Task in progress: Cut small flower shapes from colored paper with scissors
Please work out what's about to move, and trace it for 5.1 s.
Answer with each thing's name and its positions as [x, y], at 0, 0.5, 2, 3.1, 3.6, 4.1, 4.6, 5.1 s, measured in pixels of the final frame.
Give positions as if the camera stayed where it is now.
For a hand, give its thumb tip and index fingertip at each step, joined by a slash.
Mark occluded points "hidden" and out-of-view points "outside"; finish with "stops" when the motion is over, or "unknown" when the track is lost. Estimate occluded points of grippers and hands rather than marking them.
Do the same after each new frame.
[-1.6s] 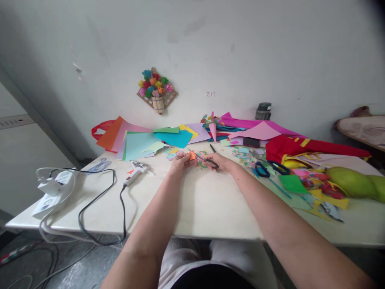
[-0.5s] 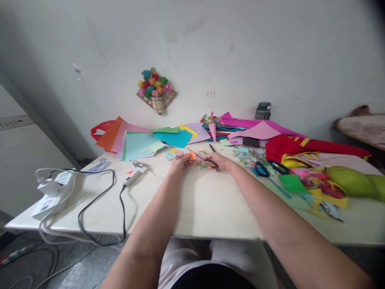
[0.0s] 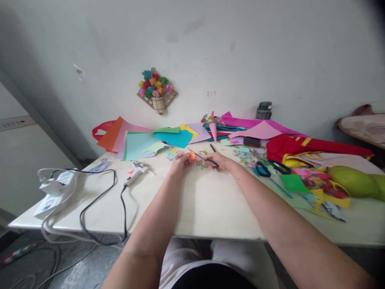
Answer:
black-handled scissors: [205, 160] [205, 160] [207, 154] [206, 151] [210, 148] [211, 146] [212, 147] [215, 146]
small orange paper flower: [192, 156] [190, 156] [193, 153] [198, 159] [197, 156] [197, 154] [198, 155] [204, 152]
left hand: [191, 154]/[189, 156] [190, 154]/[188, 155] [192, 153]/[189, 154] [198, 159]/[196, 160] [197, 157]/[197, 154] [197, 157]/[194, 150] [196, 156]/[194, 157] [193, 153]/[194, 153]
right hand: [202, 165]/[205, 165] [202, 165]/[206, 166] [203, 159]/[204, 156] [202, 157]/[201, 152] [204, 154]/[206, 150] [204, 152]/[207, 148] [204, 153]/[207, 149] [208, 151]/[211, 144]

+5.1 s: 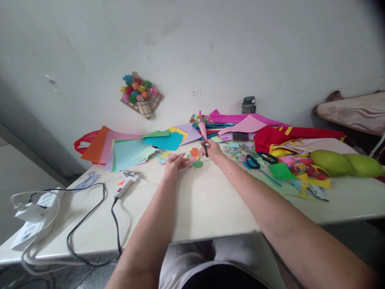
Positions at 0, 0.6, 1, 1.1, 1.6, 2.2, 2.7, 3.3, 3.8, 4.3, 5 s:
black-handled scissors: [205, 145] [202, 146] [201, 146] [199, 147] [203, 147] [198, 156] [196, 156] [201, 152] [199, 149] [195, 149] [196, 156]
green paper circle: [197, 164] [197, 164] [197, 164] [197, 164] [197, 164] [197, 164] [195, 165] [186, 153] [190, 155] [188, 157] [181, 155]
left hand: [184, 155]/[185, 155] [182, 161]/[181, 160] [189, 164]/[186, 165] [187, 165]/[186, 166] [186, 166]/[185, 162] [190, 166]/[192, 166] [194, 166]/[193, 165] [184, 156]/[181, 157] [188, 158]/[185, 159] [189, 158]/[186, 161] [184, 155]/[183, 156]

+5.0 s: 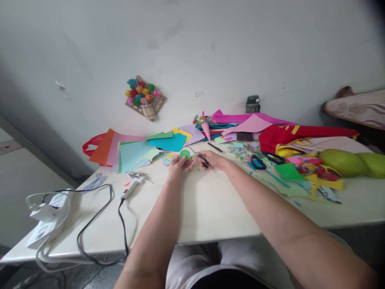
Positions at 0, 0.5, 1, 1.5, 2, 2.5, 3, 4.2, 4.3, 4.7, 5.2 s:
right hand: [193, 159]/[197, 160] [192, 162]/[197, 165] [193, 163]/[196, 165] [195, 163]/[195, 165] [195, 163]/[196, 165] [196, 163]/[195, 165] [196, 162]/[195, 164] [195, 170]/[195, 164] [195, 169]/[196, 165] [195, 167]/[197, 166] [194, 160]/[197, 164]

